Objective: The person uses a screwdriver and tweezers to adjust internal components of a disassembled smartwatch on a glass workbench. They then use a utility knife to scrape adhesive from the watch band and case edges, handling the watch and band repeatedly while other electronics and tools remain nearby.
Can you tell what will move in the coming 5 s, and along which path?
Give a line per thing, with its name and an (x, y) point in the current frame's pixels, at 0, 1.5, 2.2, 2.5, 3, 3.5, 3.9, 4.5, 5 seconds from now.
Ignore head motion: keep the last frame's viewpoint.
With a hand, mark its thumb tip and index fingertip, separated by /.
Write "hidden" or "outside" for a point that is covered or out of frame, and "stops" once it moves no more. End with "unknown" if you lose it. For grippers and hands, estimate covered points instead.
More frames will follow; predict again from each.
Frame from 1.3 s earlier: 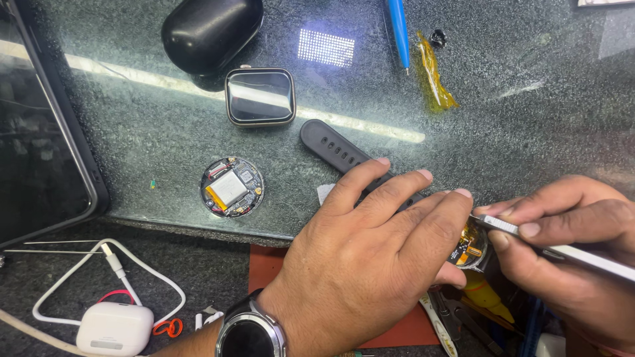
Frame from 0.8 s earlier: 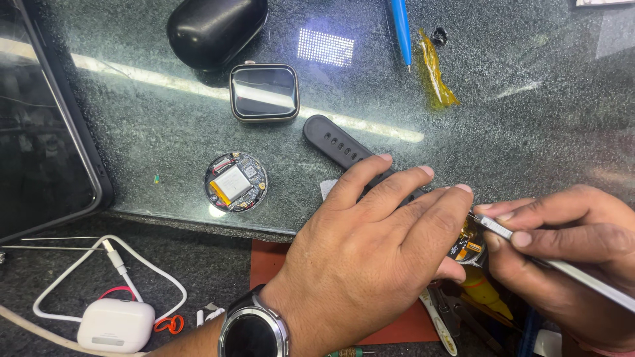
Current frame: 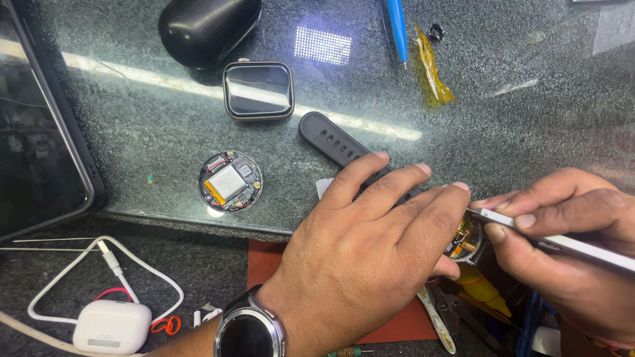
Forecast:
silver utility knife: (561, 241) (556, 250) (559, 224) (559, 222) (556, 252) (553, 274) (550, 277) (542, 306) (541, 305)
left hand: (460, 277)/(459, 190) (459, 283)/(458, 190) (456, 277)/(463, 188) (452, 278)/(463, 187) (459, 284)/(461, 183) (458, 281)/(460, 183) (455, 280)/(460, 186) (452, 267)/(460, 186) (455, 266)/(464, 186)
right hand: (494, 225)/(526, 211) (489, 232)/(525, 224) (497, 226)/(522, 217) (497, 225)/(524, 213) (491, 231)/(532, 224) (484, 253)/(510, 238) (484, 260)/(503, 250) (476, 269)/(485, 260) (475, 270)/(484, 262)

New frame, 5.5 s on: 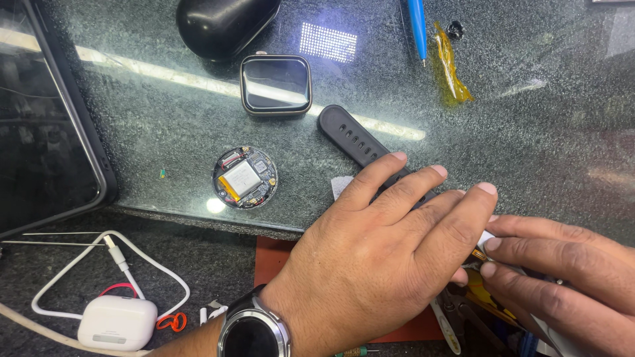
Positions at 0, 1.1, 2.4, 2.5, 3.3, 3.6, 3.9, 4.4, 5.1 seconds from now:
round smartwatch with black strap: (477, 254) (477, 232) (474, 231) (473, 231) (474, 232) (475, 229) (471, 221) (463, 222) (468, 219)
silver utility knife: (541, 322) (572, 275) (552, 305) (552, 305) (561, 288) (582, 272) (588, 254) (585, 258) (589, 262)
left hand: (470, 269)/(487, 188) (487, 272)/(485, 186) (491, 272)/(480, 188) (493, 270)/(481, 189) (490, 272)/(483, 188) (486, 273)/(488, 191) (477, 239)/(475, 184) (447, 206)/(453, 190) (387, 204)/(416, 147)
right hand: (485, 285)/(484, 271) (525, 254)/(569, 246) (478, 254)/(529, 247) (477, 253)/(527, 252) (496, 249)/(541, 243) (519, 238)/(566, 231) (522, 232)/(559, 223) (515, 237)/(551, 222) (511, 233)/(540, 215)

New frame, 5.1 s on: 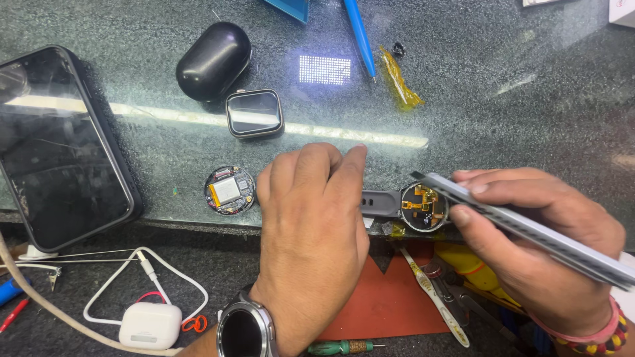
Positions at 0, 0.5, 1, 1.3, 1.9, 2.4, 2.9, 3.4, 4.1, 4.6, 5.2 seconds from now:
round smartwatch with black strap: (425, 206) (426, 207) (426, 206) (425, 205) (424, 204) (422, 209) (424, 209) (437, 218) (451, 233) (455, 239) (457, 243)
silver utility knife: (526, 229) (524, 252) (517, 263) (515, 264) (510, 265) (484, 275) (513, 274) (598, 221) (540, 207) (522, 206) (506, 205)
left hand: (351, 201)/(363, 151) (431, 256)/(406, 185) (436, 241)/(401, 186) (434, 241)/(400, 185) (432, 241)/(400, 186) (425, 256)/(403, 188) (432, 252)/(399, 184) (425, 253)/(417, 199) (420, 249)/(423, 207) (410, 249)/(429, 218) (413, 251)/(433, 222)
right hand: (462, 213)/(481, 194) (452, 218)/(485, 212) (447, 222)/(475, 210) (447, 230)/(465, 212) (442, 232)/(457, 216) (430, 240)/(443, 220) (447, 232)/(472, 216) (544, 215)/(540, 192) (474, 217)/(486, 200) (465, 212)/(480, 189) (465, 217)/(466, 188)

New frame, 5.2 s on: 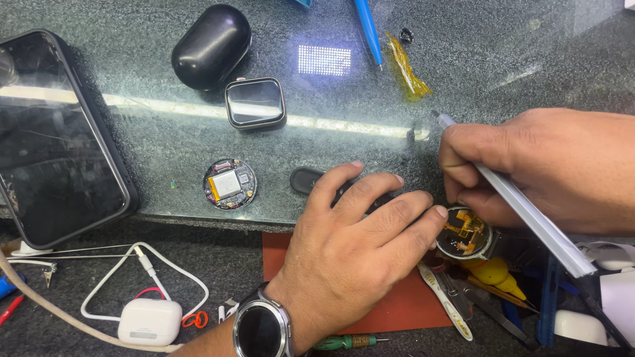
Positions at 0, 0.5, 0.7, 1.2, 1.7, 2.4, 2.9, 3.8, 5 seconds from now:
round smartwatch with black strap: (462, 234) (465, 239) (464, 239) (461, 237) (464, 241) (444, 214) (451, 212) stops
silver utility knife: (513, 195) (529, 205) (525, 198) (493, 191) (531, 195) (581, 212) (554, 209) (544, 211) (537, 213)
blue pen: (370, 30) (370, 30) (370, 30) (370, 30) (370, 30) (370, 30) (388, 26) (405, 34) (405, 34)
left hand: (418, 242)/(439, 212) (423, 247)/(439, 221) (423, 247)/(443, 219) (417, 243)/(436, 215) (425, 245)/(441, 223) (461, 277)/(431, 185) (440, 250)/(458, 196) (438, 245)/(470, 204) (431, 250)/(463, 201)
right hand: (470, 208)/(472, 178) (473, 216)/(500, 194) (470, 219)/(483, 184) (472, 215)/(453, 179) (479, 220)/(488, 182) (490, 221)/(546, 169) (480, 215)/(528, 176) (474, 224)/(520, 184) (470, 225)/(519, 184)

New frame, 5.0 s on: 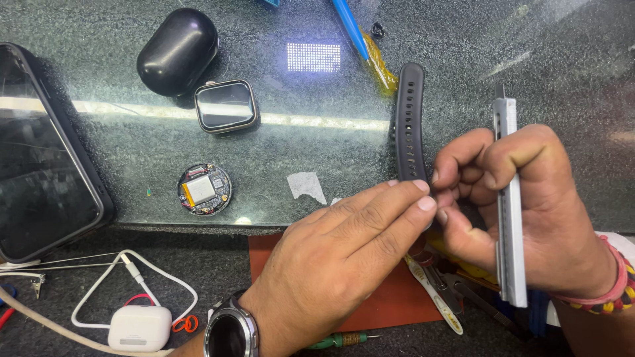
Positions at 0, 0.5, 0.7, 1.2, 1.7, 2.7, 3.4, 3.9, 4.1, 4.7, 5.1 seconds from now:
round smartwatch with black strap: (422, 208) (411, 214) (411, 217) (408, 225) (405, 232) (404, 226) (409, 216) (407, 212) (411, 213) (401, 213) (392, 207)
silver utility knife: (510, 202) (509, 213) (509, 212) (514, 226) (515, 242) (516, 247) (484, 216) (494, 199) (497, 201) (573, 215) (543, 227)
blue pen: (352, 27) (352, 27) (352, 27) (352, 27) (352, 27) (352, 27) (352, 27) (352, 27) (352, 27) (349, 15) (325, 10)
left hand: (398, 247)/(426, 195) (405, 256)/(414, 169) (403, 258)/(413, 169) (400, 269)/(409, 171) (397, 278)/(409, 173) (391, 270)/(406, 162) (394, 259)/(400, 164) (397, 251)/(405, 163) (400, 246)/(414, 170) (408, 251)/(394, 157) (401, 245)/(385, 158)
right hand: (444, 217)/(490, 173) (439, 220)/(496, 193) (440, 224)/(495, 206) (439, 240)/(502, 238) (439, 249)/(497, 257) (432, 252)/(477, 258) (431, 223)/(470, 207) (436, 217)/(479, 180) (437, 215)/(480, 181) (523, 199)/(528, 157) (485, 214)/(499, 201)

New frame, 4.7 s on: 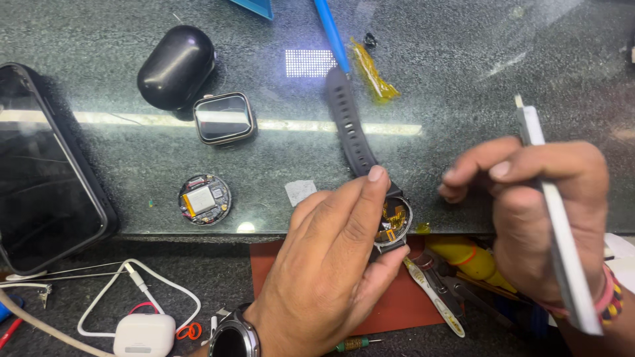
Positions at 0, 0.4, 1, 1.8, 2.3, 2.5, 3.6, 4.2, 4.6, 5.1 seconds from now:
round smartwatch with black strap: (391, 220) (383, 214) (389, 213) (343, 206) (303, 186) (317, 194) (344, 207) (347, 208) stops
silver utility knife: (556, 218) (529, 230) (493, 273) (537, 242) (421, 251) (461, 217) (528, 236) (468, 245) (457, 260) (444, 260)
blue pen: (333, 35) (314, 34) stops
small white paper scrap: (300, 191) (300, 191) (300, 191) (321, 210) (339, 226) (341, 224) hidden hidden hidden hidden
left hand: (401, 257)/(380, 167) (394, 252)/(373, 168) (394, 251)/(380, 169) (362, 243)/(290, 136) (332, 224)/(226, 99) (339, 234)/(257, 110) (363, 239)/(347, 170) (360, 239)/(344, 167) (362, 234)/(346, 161) (364, 236)/(345, 168)
right hand: (507, 204)/(512, 163) (475, 219)/(487, 206) (418, 237)/(447, 224) (475, 210)/(493, 184) (386, 229)/(380, 207) (424, 192)/(421, 175) (447, 211)/(460, 188) (379, 221)/(402, 207) (368, 223)/(398, 213) (364, 223)/(393, 213)

